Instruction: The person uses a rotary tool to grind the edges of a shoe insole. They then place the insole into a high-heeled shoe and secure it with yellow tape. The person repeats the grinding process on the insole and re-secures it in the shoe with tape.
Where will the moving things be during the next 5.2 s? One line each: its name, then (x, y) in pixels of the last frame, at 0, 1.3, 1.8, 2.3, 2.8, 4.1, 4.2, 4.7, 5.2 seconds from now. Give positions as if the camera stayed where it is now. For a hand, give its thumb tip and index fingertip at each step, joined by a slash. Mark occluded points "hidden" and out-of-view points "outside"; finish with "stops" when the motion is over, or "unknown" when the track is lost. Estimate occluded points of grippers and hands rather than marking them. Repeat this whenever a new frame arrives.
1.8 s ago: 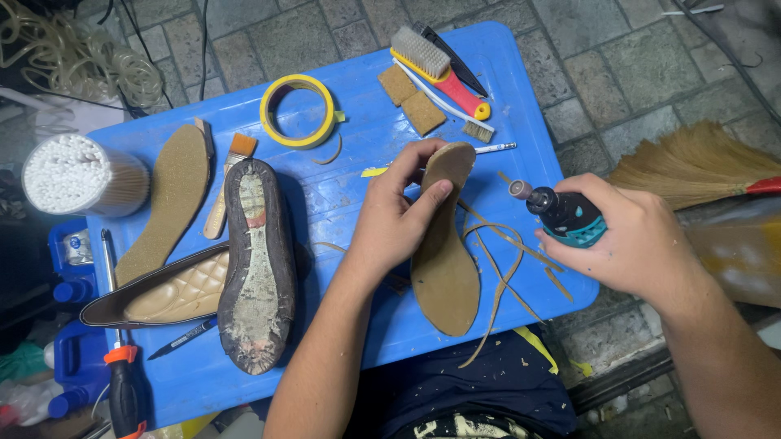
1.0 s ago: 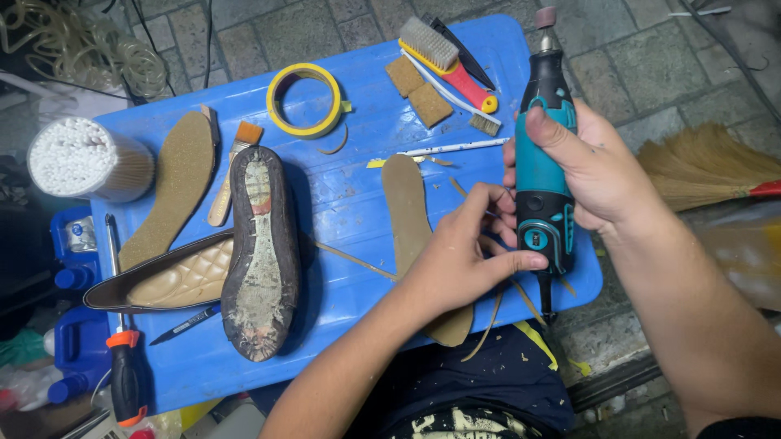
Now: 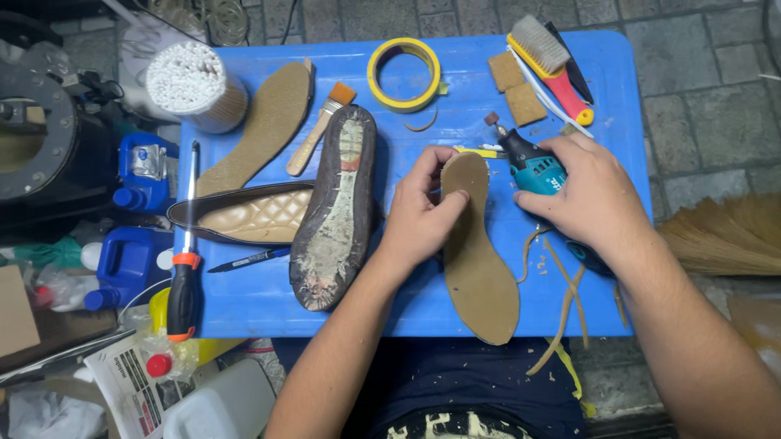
teal rotary tool: (545, 185) (579, 199) stops
tan shoe insole: (476, 250) (468, 286) (468, 212) (469, 218) (403, 158) (389, 143) (388, 143) (393, 147) (377, 141)
dark brown shoe: (336, 210) (336, 210) (346, 219) (407, 181) (379, 141) (377, 137) (376, 137) (377, 140) (356, 134)
left hand: (464, 192)/(461, 163) (463, 201)/(462, 179) (368, 154)/(326, 117) (410, 136)/(378, 104) (331, 142)/(364, 103) (348, 152)/(356, 100) (349, 152)/(358, 102) (347, 160)/(358, 108) (358, 140)/(347, 112)
right hand: (520, 199)/(542, 147) (465, 260)/(463, 206) (466, 170)/(447, 182) (475, 148)/(458, 113) (372, 190)/(402, 85) (378, 193)/(385, 129) (377, 195)/(384, 130) (378, 191)/(383, 134) (376, 188)/(364, 119)

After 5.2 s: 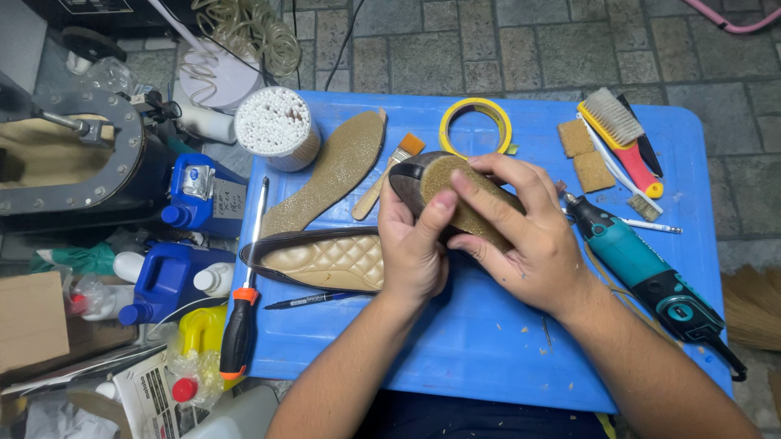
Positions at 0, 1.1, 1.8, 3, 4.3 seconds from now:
tan shoe insole: (470, 204) (484, 223) (489, 232) (466, 247) (504, 282)
dark brown shoe: (433, 185) (460, 201) (466, 208) (460, 214) (477, 278)
left hand: (446, 197)/(428, 164) (476, 241)/(448, 180) (483, 257)/(461, 192) (439, 268)/(452, 187) (467, 240)/(463, 202)
right hand: (455, 245)/(462, 181) (473, 248)/(498, 225) (475, 256)/(493, 232) (464, 260)/(510, 237) (489, 253)/(465, 225)

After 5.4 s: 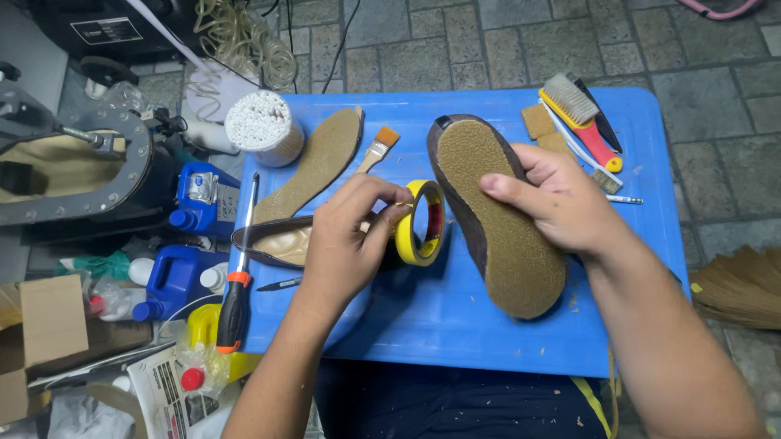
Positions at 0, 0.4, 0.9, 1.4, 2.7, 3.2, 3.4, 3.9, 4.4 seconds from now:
tan shoe insole: (500, 219) (488, 263) (515, 243) (469, 235) hidden (481, 236) (467, 217) (526, 196) (557, 218)
dark brown shoe: (473, 222) (446, 258) (475, 237) (441, 203) (530, 187) (465, 196) (473, 197) (514, 179) (552, 194)
yellow tape roll: (421, 223) (413, 278) (435, 257) (430, 292) (452, 258) (457, 253) (463, 249) (476, 252) (446, 222)
left hand: (406, 206)/(402, 196) (396, 233)/(397, 225) (398, 275)/(395, 270) (439, 256)/(446, 237) (460, 205)/(460, 193) (455, 190)/(445, 167) (443, 188)/(442, 161) (462, 229)/(472, 208) (450, 205)/(457, 203)
right hand: (488, 187)/(470, 171) (476, 221)/(445, 210) (502, 182)/(472, 186) (462, 252)/(466, 220) (498, 229)/(489, 203) (482, 242)/(464, 193) (492, 239)/(486, 193) (520, 214)/(524, 168) (563, 231)/(560, 178)

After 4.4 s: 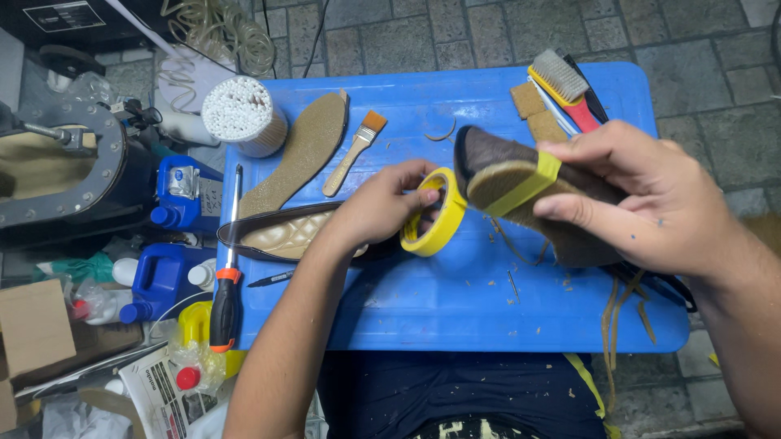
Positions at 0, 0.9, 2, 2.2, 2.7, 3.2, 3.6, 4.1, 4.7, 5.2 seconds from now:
tan shoe insole: (543, 201) (536, 258) (500, 217) (495, 209) (491, 209) (486, 208) (484, 207) (479, 212) (484, 223) (495, 238)
dark brown shoe: (537, 177) (520, 220) (484, 229) (482, 224) (478, 219) (473, 214) (468, 214) (464, 215) (476, 209) (494, 221)
yellow tape roll: (433, 212) (480, 269) (484, 156) (471, 142) (483, 156) (478, 155) (478, 152) (472, 156) (482, 157) (457, 191)
left hand: (436, 194)/(443, 192) (487, 298)/(513, 248) (464, 244)/(446, 167) (463, 245)/(450, 172) (463, 252)/(452, 180) (461, 251)/(456, 177) (456, 246)/(450, 172) (455, 237)/(446, 178) (451, 223)/(445, 178) (462, 170)/(474, 164)
right hand: (550, 213)/(544, 161) (512, 233)/(484, 187) (485, 249)/(476, 203) (486, 247)/(476, 206) (485, 252)/(477, 216) (482, 248)/(453, 209) (472, 257)/(450, 211) (464, 267)/(446, 206) (473, 224)/(485, 199) (484, 242)/(489, 207)

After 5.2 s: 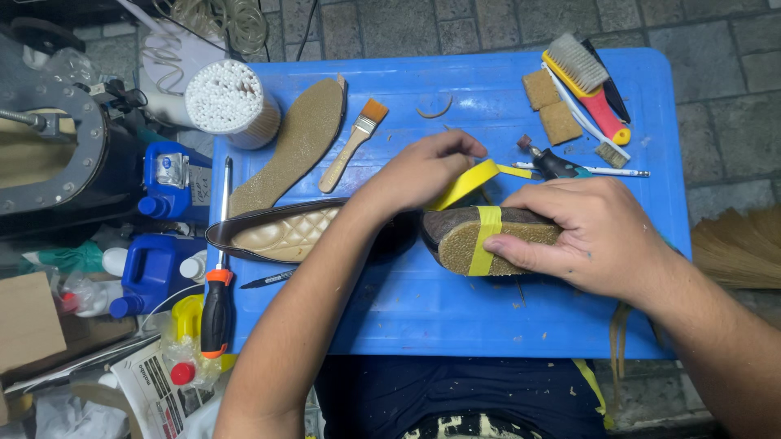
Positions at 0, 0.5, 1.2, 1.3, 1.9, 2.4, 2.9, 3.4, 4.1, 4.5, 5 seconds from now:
tan shoe insole: (506, 244) (518, 255) (523, 266) (520, 262) (556, 220) (556, 193) (531, 254) (535, 252) (496, 174) (496, 196) (529, 213)
dark brown shoe: (506, 226) (515, 239) (523, 249) (520, 247) (562, 195) (561, 165) (531, 227) (530, 231) (487, 145) (482, 160) (523, 190)
yellow tape roll: (464, 185) (481, 207) (506, 116) (521, 123) (513, 286) (463, 234) (468, 160) (491, 179) (456, 235) (453, 238) hidden
left hand: (470, 163)/(483, 155) (465, 222)/(510, 201) (497, 85)/(511, 49) (518, 79)/(521, 41) (511, 303)/(498, 202) (471, 264)/(493, 213) (452, 147)/(462, 115) (492, 135)/(507, 110) (476, 192)/(471, 181) (480, 185)/(478, 196) (513, 209)/(508, 193)
right hand: (495, 249)/(501, 209) (499, 264)/(510, 223) (497, 281)/(521, 248) (494, 273)/(516, 241) (537, 200)/(538, 172) (553, 165)/(549, 153) (531, 223)/(506, 212) (496, 223)/(501, 205) (502, 175)/(503, 126) (475, 174)/(494, 147) (482, 140)/(508, 150)

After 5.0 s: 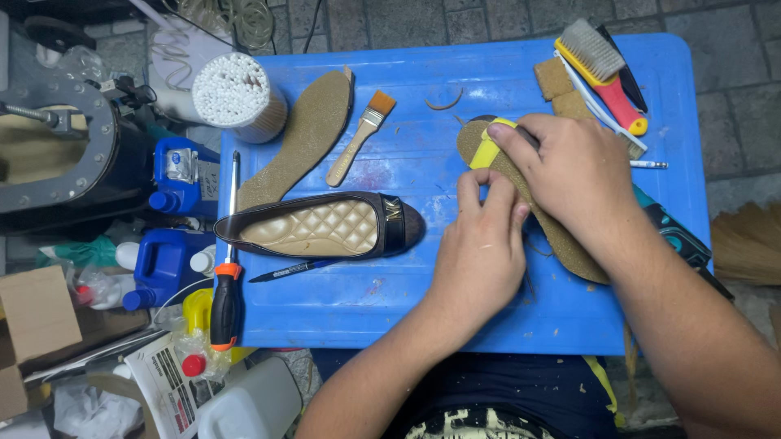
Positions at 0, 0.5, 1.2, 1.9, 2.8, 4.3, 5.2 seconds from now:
tan shoe insole: (537, 207) (536, 207) (505, 198) (493, 188) (457, 149) (539, 86) (520, 90)
dark brown shoe: (531, 183) (521, 204) (476, 202) (469, 196) (432, 159) (514, 77) (491, 91)
left hand: (521, 203)/(515, 187) (436, 119)/(434, 107) (467, 176)/(451, 115) (455, 166)/(457, 122) (392, 122)/(389, 99) (500, 192)/(476, 135) (509, 206)/(479, 164)
right hand: (489, 132)/(516, 143) (511, 168)/(502, 155) (503, 177)/(507, 111) (467, 199)/(472, 135) (460, 211)/(455, 127) (517, 138)/(560, 80) (519, 136)/(522, 83)

